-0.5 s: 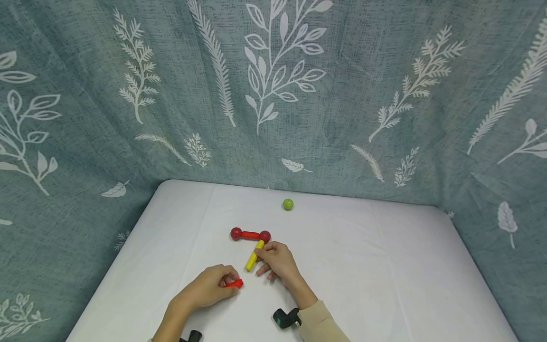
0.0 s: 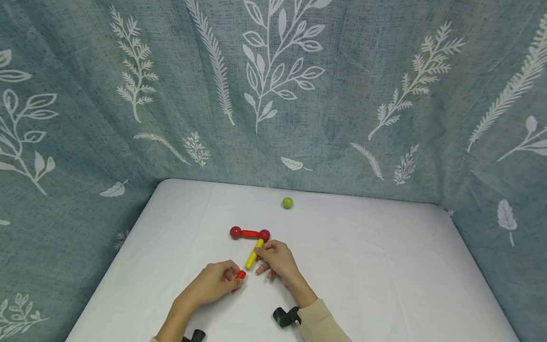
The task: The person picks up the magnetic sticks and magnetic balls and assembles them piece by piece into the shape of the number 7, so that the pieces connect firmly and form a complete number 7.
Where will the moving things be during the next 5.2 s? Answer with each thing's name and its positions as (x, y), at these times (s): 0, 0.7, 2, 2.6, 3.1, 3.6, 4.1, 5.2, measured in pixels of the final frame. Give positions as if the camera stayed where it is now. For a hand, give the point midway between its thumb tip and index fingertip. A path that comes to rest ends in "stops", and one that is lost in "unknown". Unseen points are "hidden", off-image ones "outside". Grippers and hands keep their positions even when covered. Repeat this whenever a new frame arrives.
green magnetic ball: (287, 202) (287, 202) (287, 202) (287, 202) (287, 202) (287, 202) (287, 202) (261, 216)
left hand: (251, 275) (253, 273) (252, 264) (263, 219) (281, 198) (293, 201) (294, 202) (269, 215)

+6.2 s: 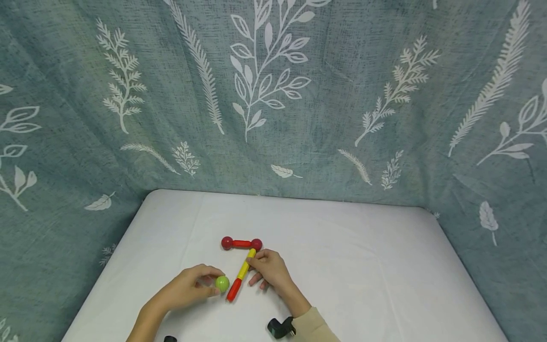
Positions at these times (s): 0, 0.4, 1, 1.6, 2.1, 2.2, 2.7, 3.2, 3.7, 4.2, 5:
red magnetic stick: (233, 290) (233, 290) (233, 290) (233, 290) (233, 290) (233, 290) (233, 290) (233, 290) (252, 283) (283, 271) (285, 267)
green magnetic ball: (222, 283) (219, 302) (224, 306) (224, 305) (224, 307) (224, 307) (224, 307) (224, 307) (245, 302) (276, 287) (277, 283)
yellow magnetic stick: (246, 264) (247, 264) (246, 263) (246, 262) (246, 263) (246, 263) (246, 263) (246, 263) (264, 257) (292, 248) (295, 247)
red magnetic stick: (242, 244) (242, 244) (242, 244) (242, 244) (242, 244) (242, 244) (242, 244) (242, 244) (257, 237) (285, 230) (289, 229)
red magnetic ball: (227, 243) (227, 243) (227, 243) (227, 243) (227, 243) (227, 243) (227, 243) (227, 241) (243, 236) (271, 229) (276, 227)
red magnetic ball: (256, 244) (256, 244) (256, 244) (256, 244) (256, 244) (256, 244) (256, 244) (256, 244) (272, 238) (299, 230) (303, 230)
left hand: (232, 280) (228, 298) (231, 302) (231, 302) (233, 252) (234, 242) (239, 235) (239, 239) (254, 234) (280, 227) (284, 225)
right hand: (257, 256) (257, 256) (258, 256) (257, 255) (257, 255) (257, 255) (257, 255) (257, 255) (273, 250) (300, 242) (304, 240)

